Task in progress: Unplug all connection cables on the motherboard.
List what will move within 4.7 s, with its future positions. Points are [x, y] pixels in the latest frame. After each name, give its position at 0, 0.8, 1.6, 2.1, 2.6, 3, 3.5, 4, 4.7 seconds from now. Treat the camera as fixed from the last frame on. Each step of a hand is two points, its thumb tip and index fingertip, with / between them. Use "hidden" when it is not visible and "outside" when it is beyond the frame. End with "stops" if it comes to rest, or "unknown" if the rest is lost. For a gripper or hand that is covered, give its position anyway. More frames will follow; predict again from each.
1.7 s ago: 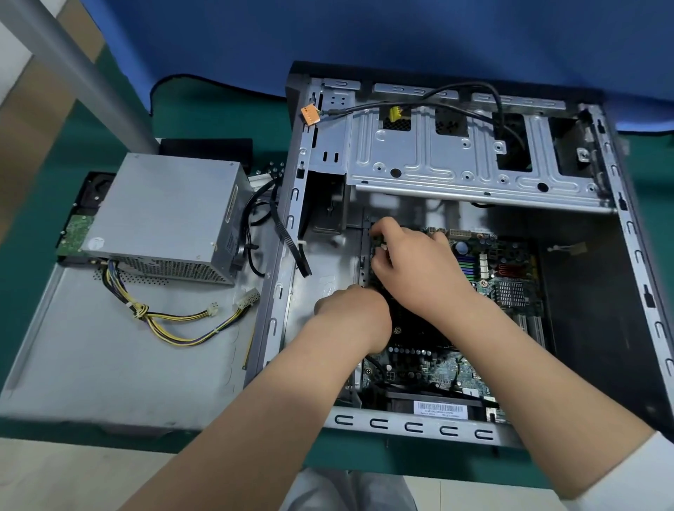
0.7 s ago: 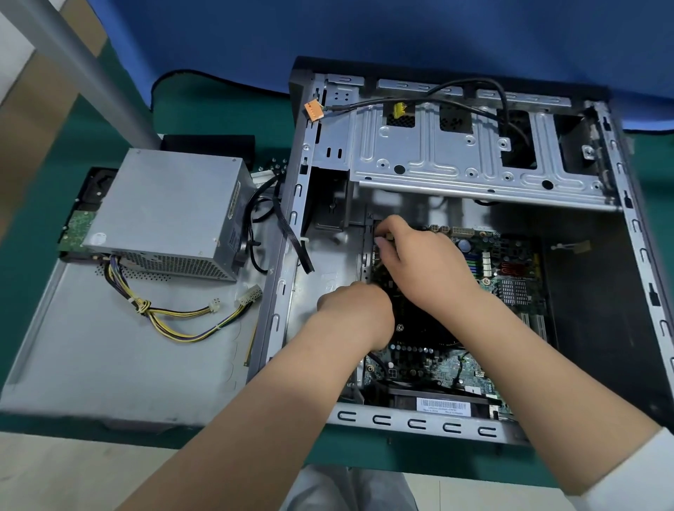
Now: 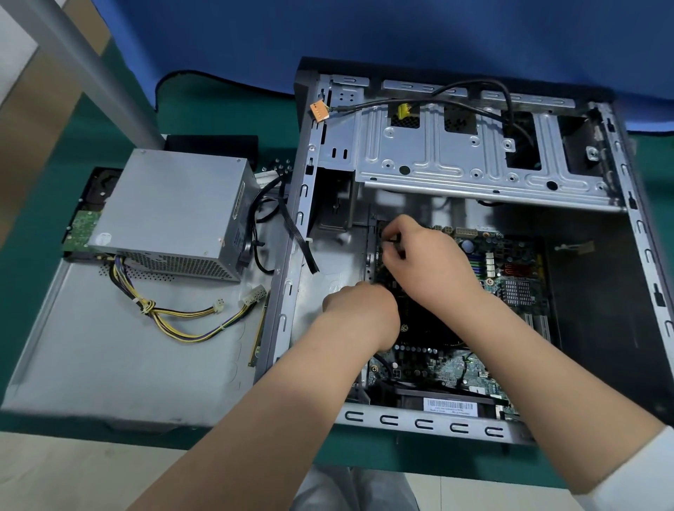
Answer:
silver precision screwdriver: [397, 242] hidden [398, 242] [394, 245] [419, 239] [460, 250] [469, 235] [380, 108] [401, 89]
small motherboard screw: hidden hidden hidden hidden hidden [423, 250] [422, 237] [330, 106] hidden
left hand: [378, 313]/[371, 303] [379, 312]/[373, 300] [380, 311]/[373, 297] [381, 311]/[375, 303] [383, 306]/[373, 303] [411, 263]/[395, 231] [423, 242]/[435, 231] [324, 113]/[335, 91] [262, 139]/[265, 140]
right hand: [385, 238]/[387, 231] [382, 235]/[394, 238] [383, 236]/[386, 229] [382, 241]/[381, 235] [406, 235]/[395, 236] [478, 223]/[464, 225] [492, 211]/[469, 209] [395, 75]/[381, 93] [400, 63]/[373, 84]

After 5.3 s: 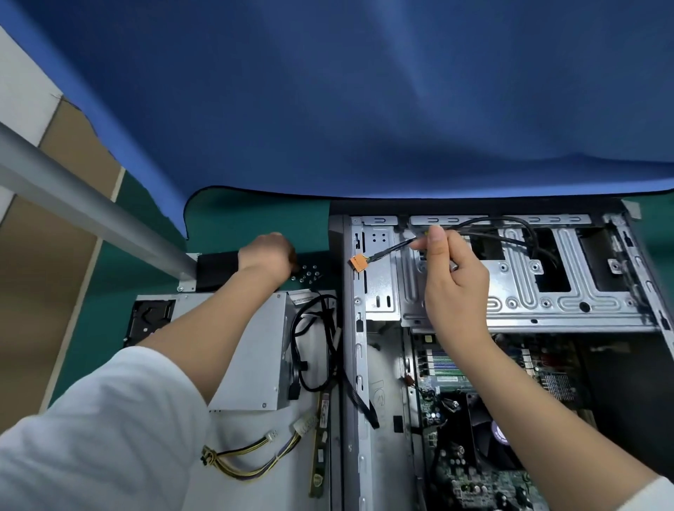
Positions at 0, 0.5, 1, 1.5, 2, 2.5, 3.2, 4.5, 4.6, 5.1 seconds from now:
silver precision screwdriver: [447, 255] [485, 269] [603, 380] [575, 363] [562, 367] [562, 367] [548, 371] [554, 371] stops
left hand: [295, 264]/[286, 257] [307, 279]/[312, 280] [488, 417]/[476, 383] [513, 463]/[485, 379] [510, 487]/[490, 378] stops
right hand: [437, 227]/[411, 248] [475, 246]/[458, 260] [594, 363]/[578, 370] [568, 354]/[567, 362] [557, 356]/[553, 365] [551, 355]/[558, 371] [548, 357]/[557, 367] [558, 361]/[552, 353] [557, 357]/[555, 360] [554, 364]/[553, 356]

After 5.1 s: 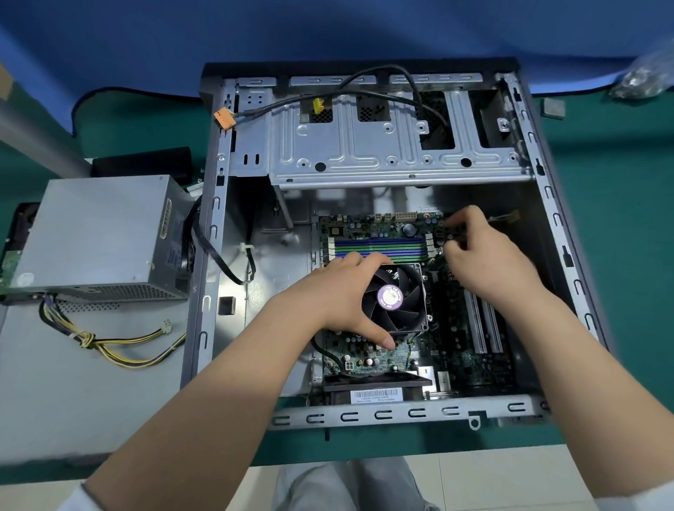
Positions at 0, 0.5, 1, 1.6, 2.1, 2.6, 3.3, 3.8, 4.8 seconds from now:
silver precision screwdriver: [447, 249] [450, 246] [448, 247] [449, 245] [446, 251] [449, 245] [449, 247] [438, 242] [358, 76]
small motherboard screw: hidden hidden hidden hidden hidden hidden hidden [399, 247] [226, 71]
left hand: [394, 348]/[390, 260] [394, 349]/[390, 261] [394, 349]/[390, 261] [394, 348]/[391, 260] [394, 348]/[390, 259] [394, 348]/[391, 258] [410, 322]/[390, 258] [404, 264]/[408, 241] [222, 75]/[231, 69]
right hand: [448, 237]/[449, 231] [452, 234]/[455, 225] [455, 234]/[456, 225] [451, 241]/[453, 230] [452, 230]/[451, 241] [450, 232]/[448, 239] [457, 231]/[450, 243] [448, 227]/[435, 228] [358, 55]/[336, 70]

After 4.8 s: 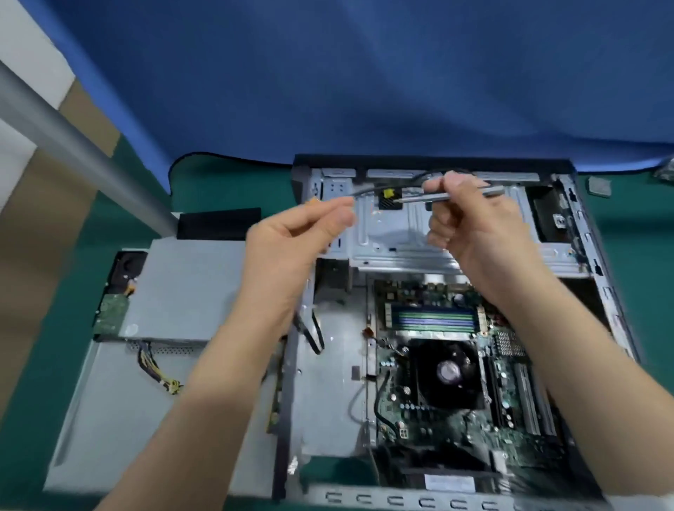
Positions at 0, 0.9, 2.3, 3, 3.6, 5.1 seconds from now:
silver precision screwdriver: [444, 196] [390, 196] [459, 259] [478, 344] [480, 336] [398, 410]
black fan cable: [377, 402] [377, 402] [377, 402] [377, 402] [377, 402] [406, 367]
left hand: [351, 214]/[351, 199] [275, 212]/[279, 216] [326, 254]/[332, 248] [378, 359]/[399, 341] [391, 367]/[393, 342] [412, 363]/[405, 363]
right hand: [444, 178]/[426, 191] [372, 180]/[363, 183] [435, 241]/[422, 254] [453, 337]/[456, 335] [457, 327]/[455, 325] [382, 423]/[382, 413]

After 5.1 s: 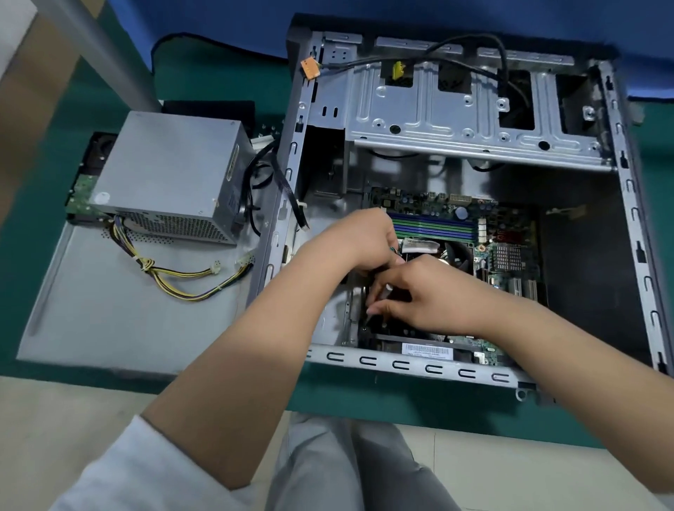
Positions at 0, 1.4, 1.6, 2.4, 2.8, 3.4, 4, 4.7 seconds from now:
left hand: [401, 261]/[394, 259] [404, 260]/[395, 259] [405, 261]/[396, 259] [394, 255]/[391, 256] [389, 250]/[397, 246] [388, 250]/[394, 251] [384, 250]/[392, 254] [387, 252]/[386, 257]
right hand: [363, 307]/[365, 302] [367, 316]/[362, 314] [375, 309]/[357, 314] [341, 309]/[353, 297] [387, 321]/[375, 319] [383, 302]/[373, 299] [357, 300]/[364, 291] [358, 304]/[361, 300]

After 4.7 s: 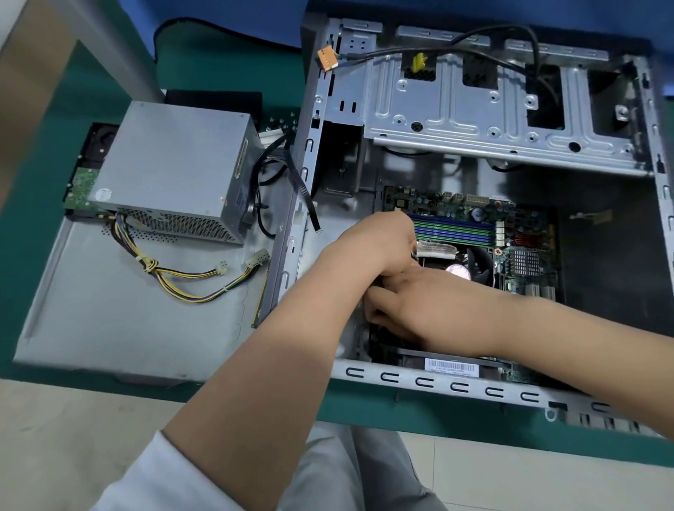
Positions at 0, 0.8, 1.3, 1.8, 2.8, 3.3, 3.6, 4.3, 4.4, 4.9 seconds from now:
silver precision screwdriver: hidden hidden hidden hidden hidden hidden [383, 315] [516, 211] [509, 181] outside
black fan cable: [413, 253] [410, 251] [410, 252] [408, 250] [410, 252] [410, 249] [404, 249] [378, 287] stops
small motherboard screw: hidden hidden hidden hidden hidden hidden hidden [449, 209] [434, 181] [374, 11]
left hand: [401, 256]/[401, 261] [401, 254]/[400, 261] [411, 256]/[407, 251] [402, 258]/[392, 263] [410, 259]/[394, 262] [411, 258]/[400, 256] [390, 251]/[403, 244] [422, 171]/[431, 166] [431, 170]/[438, 164] [369, 7]/[366, 12]
right hand: [372, 312]/[375, 307] [368, 307]/[360, 301] [374, 316]/[350, 308] [365, 308]/[356, 307] [378, 315]/[352, 304] [383, 316]/[368, 322] [389, 308]/[377, 317] [533, 209]/[519, 200] [534, 177]/[520, 167] outside

